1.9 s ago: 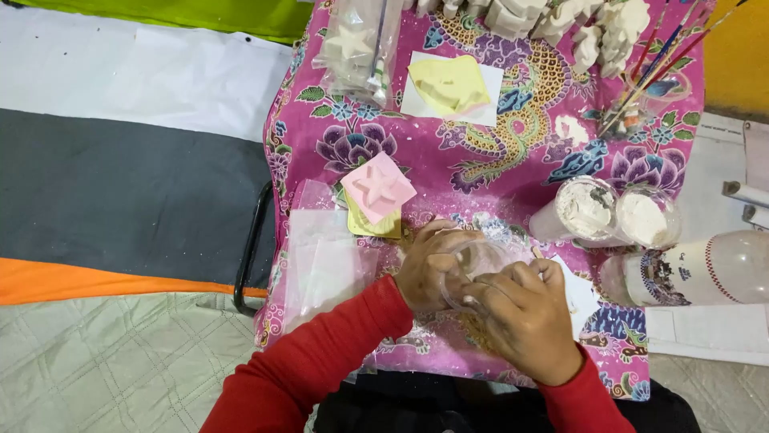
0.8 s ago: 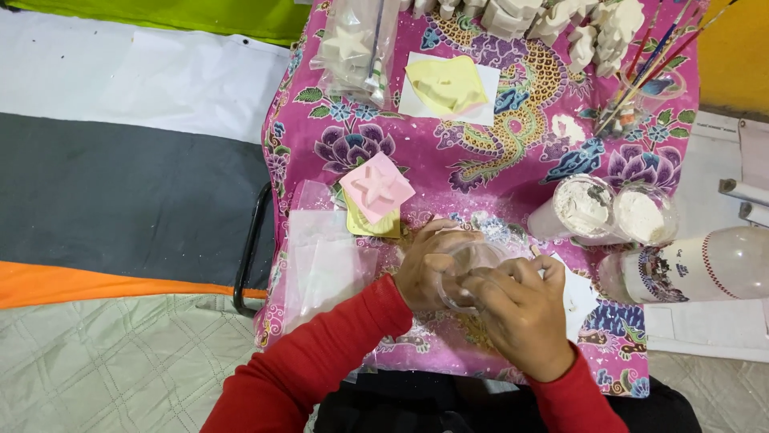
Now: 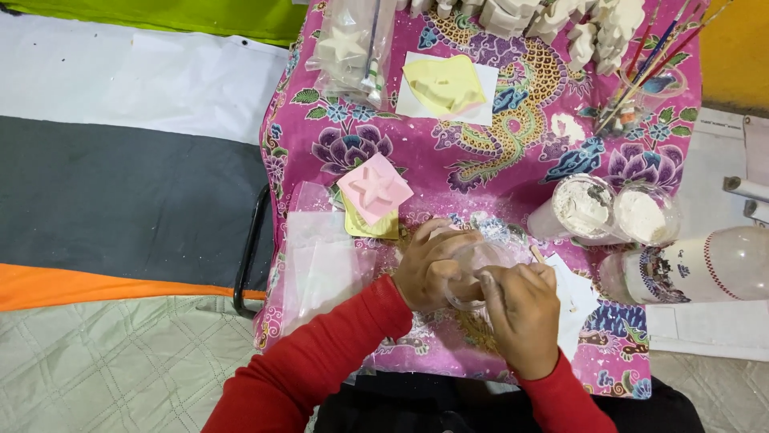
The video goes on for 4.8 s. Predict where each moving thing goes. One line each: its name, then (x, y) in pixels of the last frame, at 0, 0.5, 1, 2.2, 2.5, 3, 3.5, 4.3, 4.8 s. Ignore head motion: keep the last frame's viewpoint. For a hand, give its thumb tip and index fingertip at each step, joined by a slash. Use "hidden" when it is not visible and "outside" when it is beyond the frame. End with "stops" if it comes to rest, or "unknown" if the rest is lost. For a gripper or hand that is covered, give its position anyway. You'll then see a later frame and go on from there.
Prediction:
clear plastic mixing cup: (476, 274) (469, 272) (466, 271) (468, 269) (470, 268) (465, 265) (463, 261) (458, 256) (459, 247)
thin stirring stick: (472, 274) (471, 273) (470, 273) (471, 265) (472, 261) (455, 263) (462, 255) (461, 256) (464, 270)
left hand: (479, 272)/(464, 269) (484, 280)/(462, 252) (476, 264)/(457, 260) (474, 264)/(464, 246) (484, 274)/(459, 262) (477, 277)/(461, 236) (480, 283)/(444, 258) (479, 271)/(460, 254) (480, 269)/(455, 231)
right hand: (483, 278)/(480, 280) (474, 280)/(466, 274) (479, 269)/(485, 278) (491, 270)/(484, 267) (486, 269)/(477, 265) (485, 273)/(467, 274) (485, 257)/(476, 258) (476, 273)/(480, 264) (627, 246)/(674, 232)

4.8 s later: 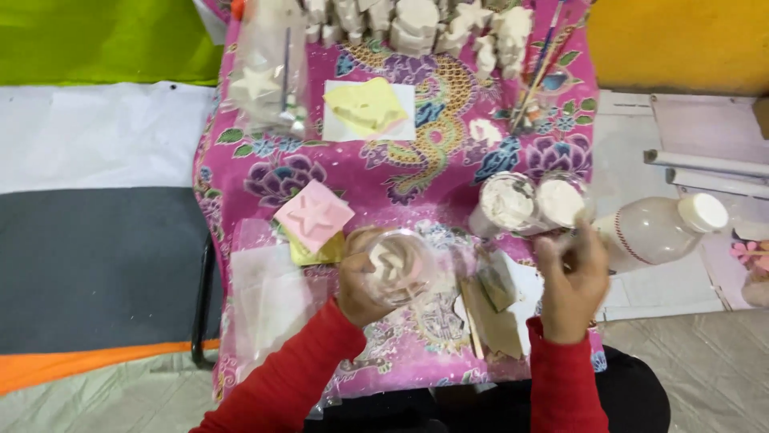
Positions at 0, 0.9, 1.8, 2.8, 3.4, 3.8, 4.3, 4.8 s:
clear plastic mixing cup: (394, 267) (400, 274) (407, 272) (401, 274) (409, 286) stops
small clear plastic spoon: hidden (540, 221) (428, 293) (528, 223) stops
left hand: (417, 285)/(388, 252) (428, 291)/(405, 260) (433, 302)/(389, 252) (428, 291)/(383, 258) (436, 308)/(398, 274) (430, 296)/(396, 268) (423, 290)/(402, 273) (431, 295)/(399, 268)
right hand: (542, 239)/(580, 219) (565, 222)/(556, 219) (462, 298)/(446, 296) (591, 276)/(576, 269) (419, 295)/(416, 287) (436, 314)/(424, 312) (419, 299)/(415, 294) (416, 287)/(416, 287)

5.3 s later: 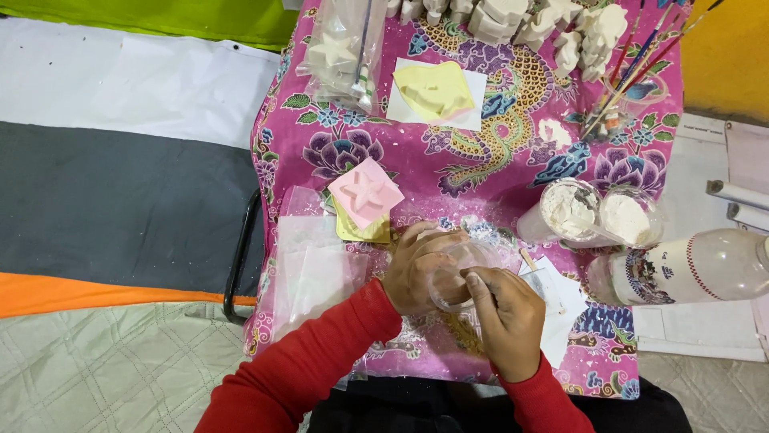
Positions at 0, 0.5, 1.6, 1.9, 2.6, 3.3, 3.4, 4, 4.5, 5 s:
clear plastic mixing cup: (459, 275) (455, 271) (457, 269) (453, 269) (458, 273) (453, 278) (452, 277) (481, 251) (475, 240) (482, 252)
thin stirring stick: (461, 273) (453, 283) (456, 269) (458, 269) (467, 264) (453, 263) (445, 278) (480, 243) (484, 235) (484, 255)
left hand: (472, 279)/(452, 261) (467, 282)/(452, 254) (472, 285)/(450, 254) (470, 289)/(444, 253) (472, 289)/(448, 259) (469, 325)/(437, 271) (471, 321)/(451, 259) (496, 296)/(470, 244) (490, 275)/(476, 241) (492, 290)/(494, 219)
right hand: (472, 279)/(464, 272) (458, 299)/(457, 294) (467, 273)/(477, 296) (472, 280)/(468, 272) (498, 265)/(456, 244) (458, 276)/(456, 275) (460, 290)/(452, 286) (492, 251)/(498, 263) (497, 247)/(495, 244) (522, 260)/(498, 266)

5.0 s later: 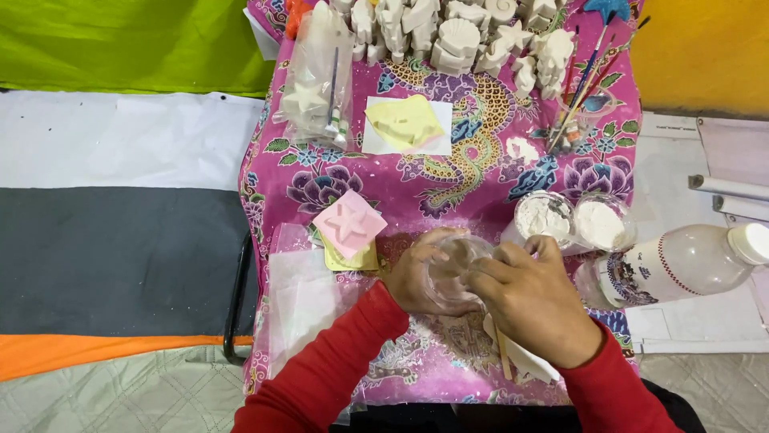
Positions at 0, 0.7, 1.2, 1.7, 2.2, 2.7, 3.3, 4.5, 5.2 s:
thin stirring stick: (459, 274) (470, 264) (449, 255) (446, 267) (453, 266) (453, 265) (460, 265) (452, 256) (442, 264)
left hand: (471, 308)/(467, 238) (474, 304)/(457, 255) (471, 295)/(438, 257) (474, 300)/(444, 257) (470, 306)/(445, 259) (473, 309)/(446, 260) (472, 309)/(445, 262) (474, 305)/(444, 258) (475, 297)/(440, 258)
right hand: (495, 276)/(472, 284) (481, 263)/(474, 262) (461, 255)/(459, 258) (454, 277)/(452, 277) (473, 280)/(466, 281) (471, 275)/(464, 281) (479, 274)/(476, 279) (466, 262)/(465, 264) (453, 273)/(450, 278)

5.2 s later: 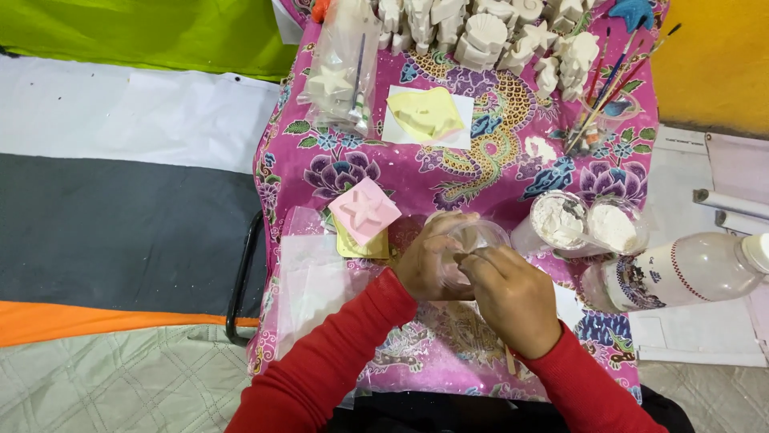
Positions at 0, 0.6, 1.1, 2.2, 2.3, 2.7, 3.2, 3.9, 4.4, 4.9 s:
clear plastic mixing cup: (473, 254) (471, 253) (469, 255) (473, 262) (474, 261) (475, 259) (472, 259) (470, 253) (455, 242) (439, 278)
thin stirring stick: (460, 255) (475, 246) (470, 259) (472, 244) (469, 243) (484, 249) (469, 250) (488, 249) (462, 243) (433, 275)
left hand: (491, 289)/(460, 248) (491, 279)/(461, 246) (484, 293)/(457, 246) (496, 298)/(469, 251) (494, 298)/(468, 251) (493, 289)/(465, 248) (492, 293)/(464, 248) (483, 292)/(466, 231) (454, 278)/(471, 203) (403, 272)/(478, 238)
right hand: (471, 264)/(468, 269) (481, 258)/(482, 265) (486, 265)/(484, 273) (491, 259)/(493, 266) (484, 257)/(491, 269) (498, 253)/(493, 242) (477, 266)/(475, 262) (493, 241)/(489, 248) (481, 262)/(473, 259) (468, 275)/(455, 279)

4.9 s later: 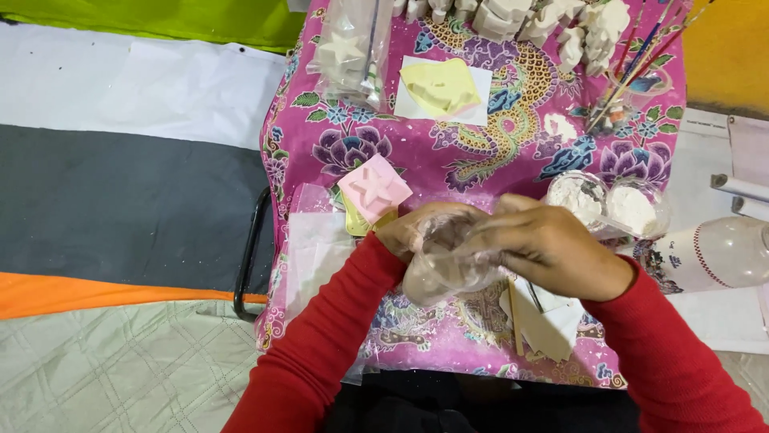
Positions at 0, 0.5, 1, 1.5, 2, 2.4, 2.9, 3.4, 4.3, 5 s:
clear plastic mixing cup: (449, 257) (431, 286) (437, 296) (462, 288) (464, 285) (455, 284) (465, 279) (490, 251) (504, 255) (499, 238)
thin stirring stick: (445, 254) (430, 294) (433, 302) (475, 283) (458, 285) (450, 291) (469, 276) (506, 267) (516, 272) (520, 251)
left hand: (413, 250)/(490, 217) (406, 273)/(479, 267) (406, 293)/(479, 282) (426, 305)/(504, 256) (429, 304)/(503, 254) (422, 290)/(501, 258) (446, 294)/(509, 248) (483, 295)/(488, 221) (511, 302)/(500, 232) (517, 281)/(482, 234)
right hand: (482, 255)/(468, 258) (459, 296)/(434, 291) (456, 304)/(446, 308) (490, 273)/(494, 286) (481, 298)/(475, 309) (487, 325)/(470, 308) (505, 282)/(488, 283) (533, 275)/(517, 273) (549, 263)/(532, 267) (534, 258)/(538, 271)

